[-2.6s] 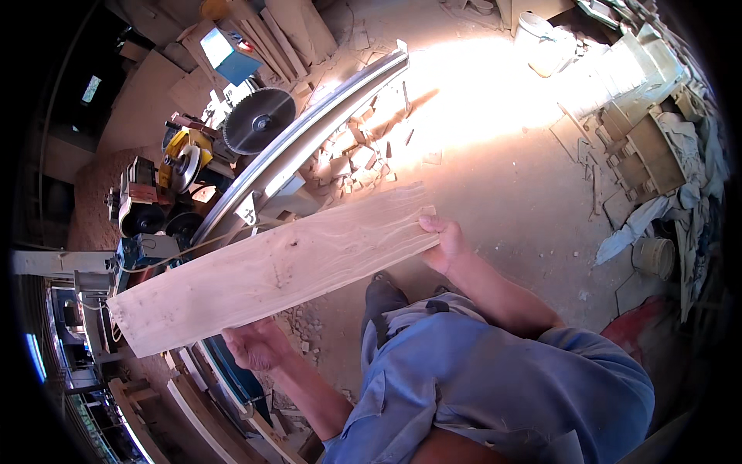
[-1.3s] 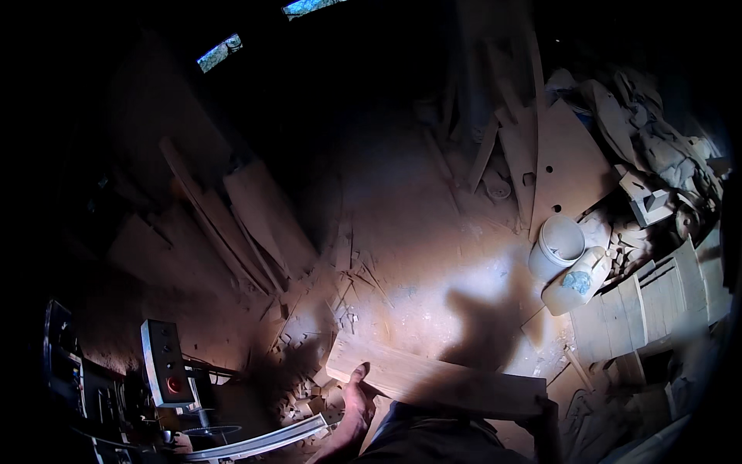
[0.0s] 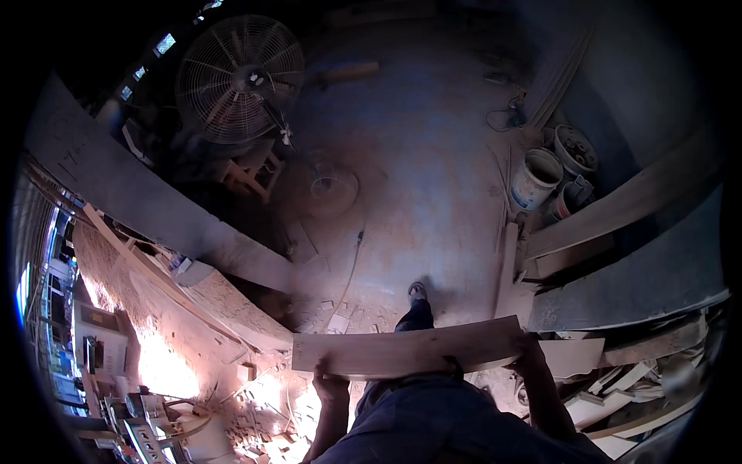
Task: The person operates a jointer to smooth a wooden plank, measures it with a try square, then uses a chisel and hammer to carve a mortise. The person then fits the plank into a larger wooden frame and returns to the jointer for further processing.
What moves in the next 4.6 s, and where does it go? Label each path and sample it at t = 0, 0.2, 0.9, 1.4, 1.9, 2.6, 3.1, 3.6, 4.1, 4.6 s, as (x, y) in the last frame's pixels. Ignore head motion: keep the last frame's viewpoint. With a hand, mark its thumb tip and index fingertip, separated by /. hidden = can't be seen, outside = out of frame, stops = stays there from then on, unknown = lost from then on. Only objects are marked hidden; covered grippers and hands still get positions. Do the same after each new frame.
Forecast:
light wooden plank: (406, 351) (425, 275) (451, 95) (429, 51) (427, 25) (426, 6) outside outside outside outside
left hand: (319, 361)/(330, 350) (348, 234)/(358, 231) (406, 39)/(409, 43) (396, 13)/(398, 17) outside outside outside outside outside outside
right hand: (518, 343)/(510, 337) (524, 226)/(519, 229) (505, 54)/(504, 61) (466, 17)/(466, 21) outside/(456, 4) outside outside outside outside outside

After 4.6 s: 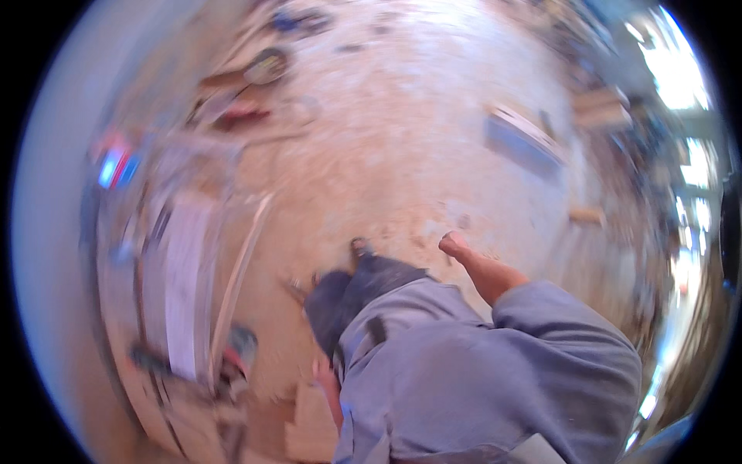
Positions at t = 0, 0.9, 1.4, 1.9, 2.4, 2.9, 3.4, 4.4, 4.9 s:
heavy hammer with wooden handle: (310, 283) (310, 283) (310, 283) (314, 280) (356, 301) (424, 295) (382, 326) (294, 380) (257, 352)
flat slotted steel chisel blade: (160, 226) (160, 226) (160, 226) (160, 226) (160, 226) (160, 226) (160, 226) (138, 211) (165, 148)
left hand: (328, 357)/(325, 354) (297, 417)/(289, 413) (343, 386)/(331, 387) (335, 379)/(321, 383) (339, 382)/(326, 383) (189, 338)/(185, 333) (149, 241)/(137, 226) (132, 234)/(135, 232) (140, 161)/(147, 152)
right hand: (443, 243)/(444, 244) (397, 370)/(396, 361) (327, 319)/(327, 318) (302, 294)/(298, 291) (362, 321)/(365, 315) (408, 320)/(416, 323) (358, 385)/(363, 389) (268, 389)/(270, 392) (218, 350)/(218, 355)

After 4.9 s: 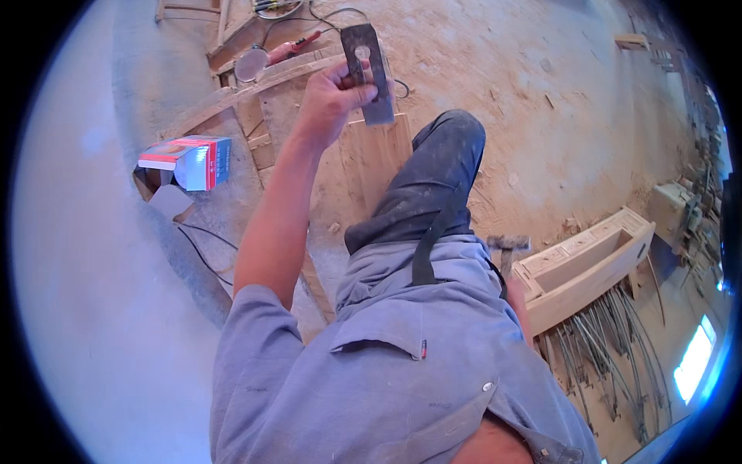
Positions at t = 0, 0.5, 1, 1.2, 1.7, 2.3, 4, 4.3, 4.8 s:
heavy hammer with wooden handle: (507, 258) (520, 224) (520, 160) (535, 116) (436, 115) (578, 139) (473, 115) (476, 112) (475, 152)
flat slotted steel chisel blade: (368, 74) (371, 80) (370, 88) (370, 96) (369, 106) (364, 86) (375, 111) (376, 107) (370, 96)
left hand: (375, 90)/(378, 75) (371, 93)/(376, 81) (371, 103)/(371, 96) (371, 109)/(371, 102) (381, 113)/(388, 102) (367, 88)/(375, 83) (378, 120)/(380, 112) (379, 123)/(383, 114) (373, 106)/(375, 100)
right hand: (496, 273)/(499, 278) (501, 242)/(506, 245) (492, 184)/(498, 188) (495, 156)/(499, 153) (437, 159)/(446, 149) (552, 138)/(539, 124) (451, 164)/(470, 147) (451, 178)/(465, 170) (467, 190)/(474, 188)

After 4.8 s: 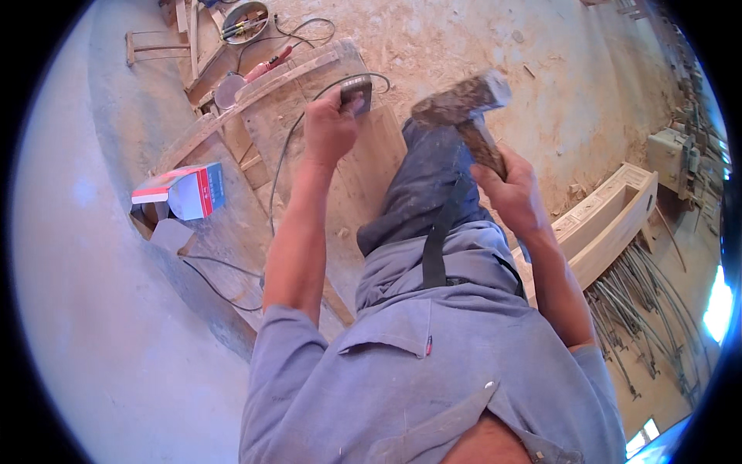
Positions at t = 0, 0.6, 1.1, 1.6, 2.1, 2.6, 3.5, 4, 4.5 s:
heavy hammer with wooden handle: (473, 125) (479, 77) (443, 58) (361, 16) (352, 13) (373, 27) (443, 107) (433, 101) (346, 13)
flat slotted steel chisel blade: (356, 94) (339, 67) (349, 65) (346, 65) (345, 61) (347, 84) (329, 65) (340, 70) (337, 68)
left hand: (361, 99)/(362, 93) (335, 57)/(333, 53) (350, 57)/(349, 55) (345, 56)/(344, 54) (346, 56)/(346, 57) (342, 86)/(344, 81) (322, 56)/(320, 53) (334, 61)/(335, 58) (333, 62)/(333, 58)
right hand: (473, 165)/(480, 163) (466, 98)/(473, 92) (446, 78)/(448, 66) (393, 24)/(393, 20) (393, 19)/(394, 19) (398, 51)/(399, 42) (439, 133)/(446, 125) (431, 126)/(437, 118) (380, 17)/(380, 20)

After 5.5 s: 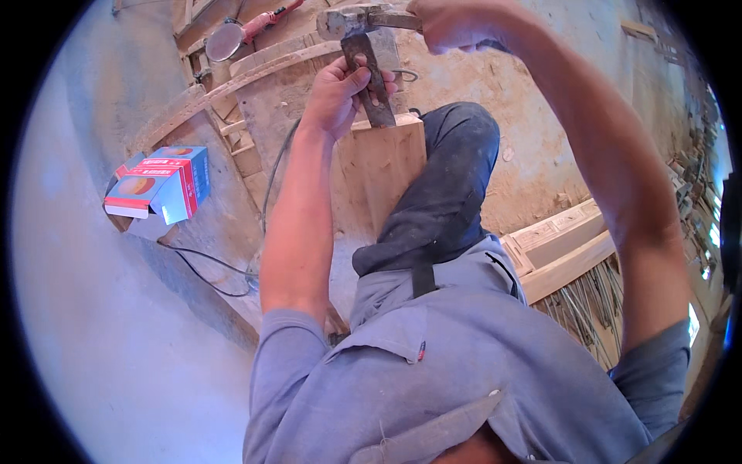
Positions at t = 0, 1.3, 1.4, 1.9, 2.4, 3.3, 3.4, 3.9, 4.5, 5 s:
light wooden plank: (385, 176) (385, 176) (385, 176) (385, 176) (385, 176) (403, 179) (412, 184) (425, 222) (418, 248) (433, 247)
heavy hammer with wooden handle: (385, 20) (496, 170) (506, 176) (580, 208) (494, 199) (576, 197) (589, 203) (590, 230) (595, 213) (595, 218)
flat slotted steel chisel blade: (369, 80) (380, 110) (386, 114) (386, 124) (297, 99) (343, 187) stops
left hand: (369, 69)/(371, 64) (393, 125)/(406, 116) (395, 129)/(407, 120) (401, 139)/(409, 127) (318, 99)/(319, 94) (422, 203)/(378, 190) (448, 197)/(394, 191) (466, 225)/(418, 209) (448, 268)/(406, 270) (462, 279)/(407, 262)
right hand: (443, 46)/(443, 49) (482, 208)/(487, 193) (485, 216)/(491, 201) (513, 267)/(528, 220) (479, 233)/(486, 217) (568, 204)/(566, 205) (583, 210)/(581, 212) (585, 233)/(586, 236) (589, 222)/(590, 223) (590, 226)/(590, 226)

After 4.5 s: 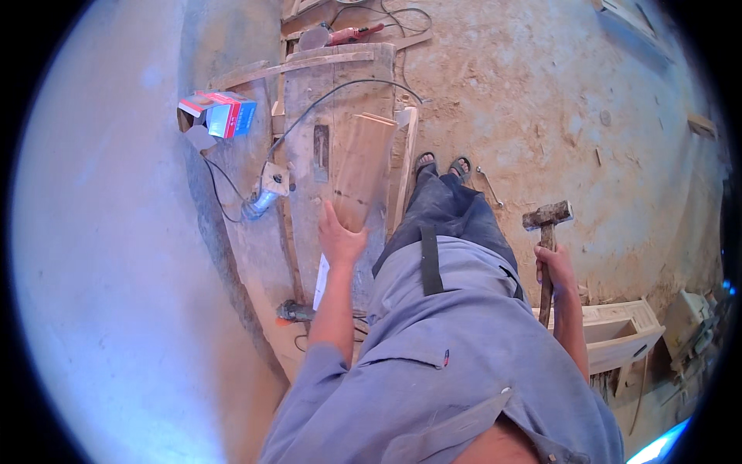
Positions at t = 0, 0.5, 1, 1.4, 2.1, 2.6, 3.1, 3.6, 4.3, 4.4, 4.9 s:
light wooden plank: (351, 203) (370, 216) (335, 225) (347, 213) (354, 156) stops
heavy hammer with wooden handle: (547, 241) (548, 248) (543, 245) (526, 252) (499, 253) (439, 245) (455, 205) (446, 186) (418, 99) (383, 93) (358, 118)
flat slotted steel chisel blade: (321, 152) (321, 152) (321, 152) (321, 152) (321, 152) (290, 138) (316, 103) (361, 83) (359, 95) (358, 96) (355, 112)
left hand: (365, 227)/(324, 200) (374, 243)/(337, 208) (336, 238)/(310, 207) (355, 219)/(315, 188) (328, 138)/(315, 124) (293, 148)/(279, 134) (308, 101)/(307, 98) (352, 86)/(352, 81) (348, 97)/(350, 92) (347, 98)/(348, 94) (344, 114)/(348, 111)
right hand: (536, 249)/(539, 252) (538, 255)/(541, 258) (531, 257)/(536, 260) (515, 263)/(520, 266) (488, 253)/(490, 260) (426, 258)/(427, 264) (438, 215)/(444, 217) (425, 198)/(432, 200) (363, 114)/(377, 96) (359, 120)/(370, 108) (351, 140)/(369, 133)

